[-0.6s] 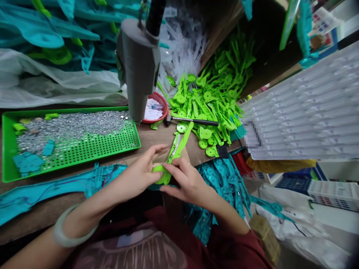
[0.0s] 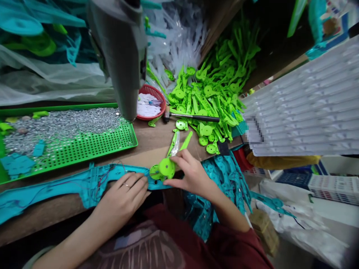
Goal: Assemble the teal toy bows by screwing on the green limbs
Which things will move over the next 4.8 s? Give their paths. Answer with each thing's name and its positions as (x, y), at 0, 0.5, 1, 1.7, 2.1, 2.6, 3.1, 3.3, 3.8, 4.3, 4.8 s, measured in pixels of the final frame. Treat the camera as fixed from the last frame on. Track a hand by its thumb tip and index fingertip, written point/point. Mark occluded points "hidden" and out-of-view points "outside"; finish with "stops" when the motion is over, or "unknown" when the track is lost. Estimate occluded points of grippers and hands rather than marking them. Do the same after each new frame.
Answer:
teal toy bow body with wiring: (94, 183) (94, 184) (93, 184) (93, 184) (92, 185) (90, 183) (89, 182) (81, 186) (77, 183) stops
green plastic bow limb half: (177, 155) (172, 155) (172, 154) (171, 154) (171, 156) (165, 156) (169, 155) (168, 156) (167, 162) stops
left hand: (147, 192)/(150, 186) (138, 192)/(149, 183) (141, 189)/(150, 181) (146, 184)/(157, 178) (146, 188)/(159, 182) (149, 186)/(161, 177) (148, 190)/(162, 184) (144, 196)/(157, 189) (172, 162)/(169, 166) (167, 168)/(160, 171) (165, 167)/(158, 174)
right hand: (164, 182)/(170, 159) (157, 187)/(161, 166) (156, 189)/(159, 167) (161, 185)/(158, 166) (180, 147)/(184, 140) (169, 141)/(172, 131) (173, 135)/(179, 138) (175, 138)/(180, 139) (177, 140)/(178, 139) (177, 134)/(175, 137) (165, 153)/(167, 159)

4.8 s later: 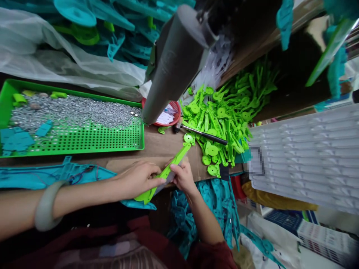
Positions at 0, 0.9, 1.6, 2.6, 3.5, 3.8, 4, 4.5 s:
teal toy bow body with wiring: (67, 173) (72, 168) (57, 182) stops
green plastic bow limb half: (166, 172) (164, 170) (156, 175) (152, 176) (157, 165) (155, 172) (155, 171) (148, 181)
gray electric screwdriver: (174, 64) (174, 64) (175, 89) (175, 103) (262, 165) (226, 235) hidden hidden
left hand: (166, 179)/(155, 184) (167, 178)/(154, 181) (124, 144)/(133, 141) (132, 202)/(145, 189) (124, 200)/(141, 188) (126, 201)/(142, 187) (125, 202)/(141, 189) (123, 203)/(140, 190)
right hand: (169, 164)/(168, 170) (141, 200)/(153, 204) (135, 111)/(134, 92) (120, 101)/(133, 94) (160, 155)/(172, 133) (152, 217)/(169, 184) unknown

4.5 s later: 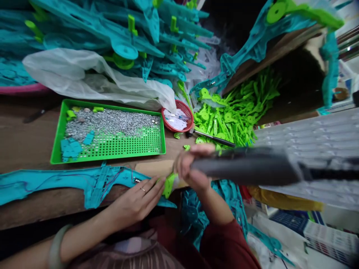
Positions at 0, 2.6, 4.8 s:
green plastic bow limb half: (171, 180) hidden (168, 167)
teal toy bow with green end fitting: (232, 64) outside (335, 23)

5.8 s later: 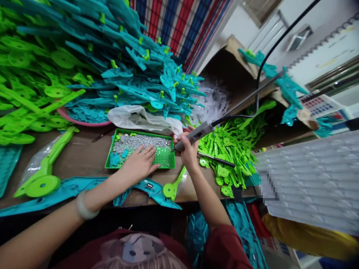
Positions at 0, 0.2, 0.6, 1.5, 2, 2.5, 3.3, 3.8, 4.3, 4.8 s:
gray electric screwdriver: (195, 135) (208, 140) (192, 136) (182, 135) (228, 187) (214, 184) (190, 135) (237, 158) (219, 151) (196, 135)
left hand: (161, 164)/(159, 156) (161, 163)/(161, 153) (152, 165)/(155, 155) (165, 207)/(174, 197) (165, 206)/(174, 197) (165, 208)/(174, 198) (166, 206)/(174, 195) (164, 205)/(173, 197) (164, 205)/(172, 198) (163, 212)/(171, 200)
right hand: (183, 135)/(189, 128) (191, 145)/(189, 134) (172, 136)/(178, 131) (167, 135)/(170, 132) (204, 178)/(208, 167) (190, 181)/(190, 170) (168, 137)/(170, 133) (208, 147)/(209, 142) (200, 150)/(202, 147) (176, 148)/(185, 138)

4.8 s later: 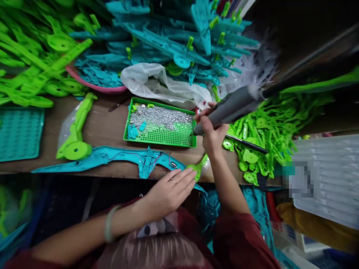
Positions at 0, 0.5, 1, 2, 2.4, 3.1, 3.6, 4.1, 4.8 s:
teal toy bow body with wiring: (147, 161) (147, 171) (151, 167) (152, 158) (154, 160) (158, 163) (155, 171) (154, 172) (156, 166)
green plastic bow limb half: (199, 167) (205, 162) stops
gray electric screwdriver: (230, 109) (239, 100) stops
left hand: (184, 191)/(193, 181) (158, 159)/(166, 157) (157, 163)/(160, 160) (151, 169)/(155, 164) (155, 171)/(158, 164) (157, 171)/(159, 166) (160, 167)/(171, 166) (159, 166)/(167, 169) (161, 164)/(167, 163)
right hand: (207, 123)/(220, 111) (166, 169)/(163, 158) (166, 173)/(163, 168) (160, 155)/(159, 158) (163, 159)/(159, 161) (166, 160)/(160, 157) (150, 191)/(161, 180) (155, 187)/(155, 176) (168, 173)/(163, 168)

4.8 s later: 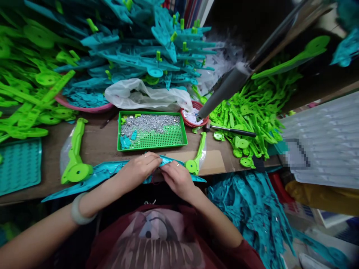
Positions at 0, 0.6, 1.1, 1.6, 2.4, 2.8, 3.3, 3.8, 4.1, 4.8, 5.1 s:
teal toy bow body with wiring: (153, 169) (149, 166) (149, 163) (147, 163) (148, 164) (148, 164) (147, 164) (146, 163) (145, 165) (145, 161) (145, 160)
left hand: (156, 166)/(162, 164) (152, 169)/(159, 169) (150, 166)/(158, 165) (146, 169)/(155, 166) (147, 168)/(154, 166) (147, 168)/(154, 167) (148, 167)/(153, 167) (148, 167)/(154, 166) (149, 167)/(155, 165) (148, 174)/(154, 169) (150, 176)/(154, 171)
right hand: (164, 172)/(159, 169) (161, 164)/(159, 164) (162, 164)/(159, 165) (161, 167)/(161, 169) (167, 170)/(163, 167) (163, 168)/(163, 167) (169, 169)/(168, 169) (151, 189)/(148, 178) (156, 184)/(151, 179) (159, 157)/(157, 161) (160, 158)/(160, 162)

